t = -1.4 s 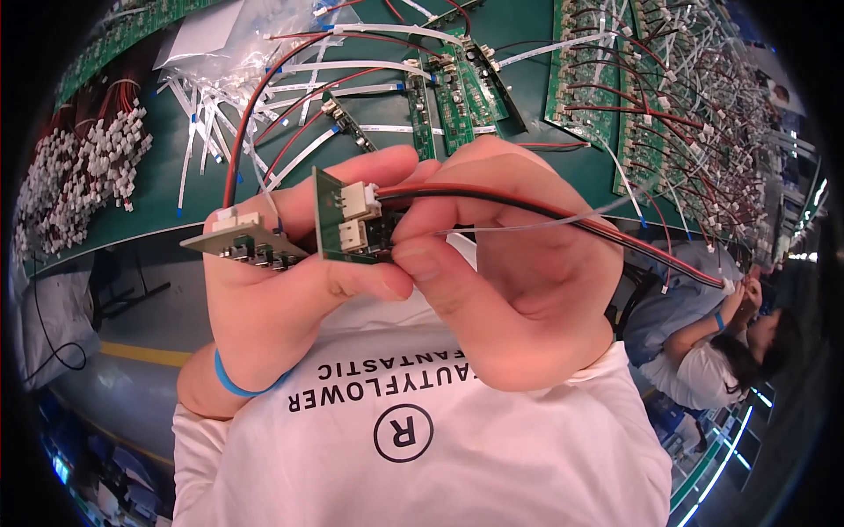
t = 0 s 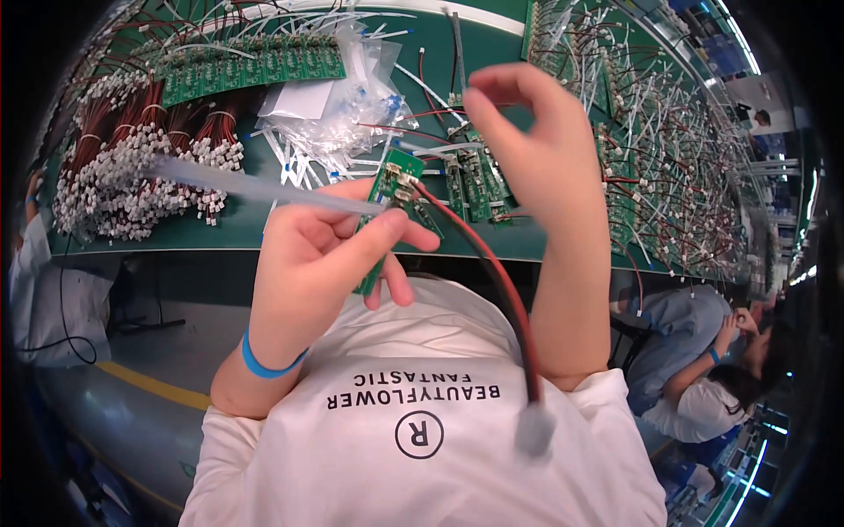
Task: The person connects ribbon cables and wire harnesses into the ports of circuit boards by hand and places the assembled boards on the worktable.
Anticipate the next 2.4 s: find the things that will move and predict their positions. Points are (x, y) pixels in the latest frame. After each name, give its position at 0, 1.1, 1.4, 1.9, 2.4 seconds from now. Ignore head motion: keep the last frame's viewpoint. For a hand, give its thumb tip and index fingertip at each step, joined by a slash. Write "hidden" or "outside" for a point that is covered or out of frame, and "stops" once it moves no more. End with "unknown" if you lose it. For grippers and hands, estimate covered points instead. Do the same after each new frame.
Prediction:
green circuit board with wire harness and ribbon cable: (386, 211) (446, 244) (437, 249) (433, 239) (431, 233)
left hand: (395, 222)/(415, 198) (439, 276)/(448, 217) (437, 280)/(450, 216) (437, 264)/(443, 208) (443, 253)/(432, 202)
right hand: (476, 101)/(481, 88) (468, 265)/(470, 242) (460, 272)/(459, 248) (460, 256)/(467, 239) (456, 252)/(461, 238)

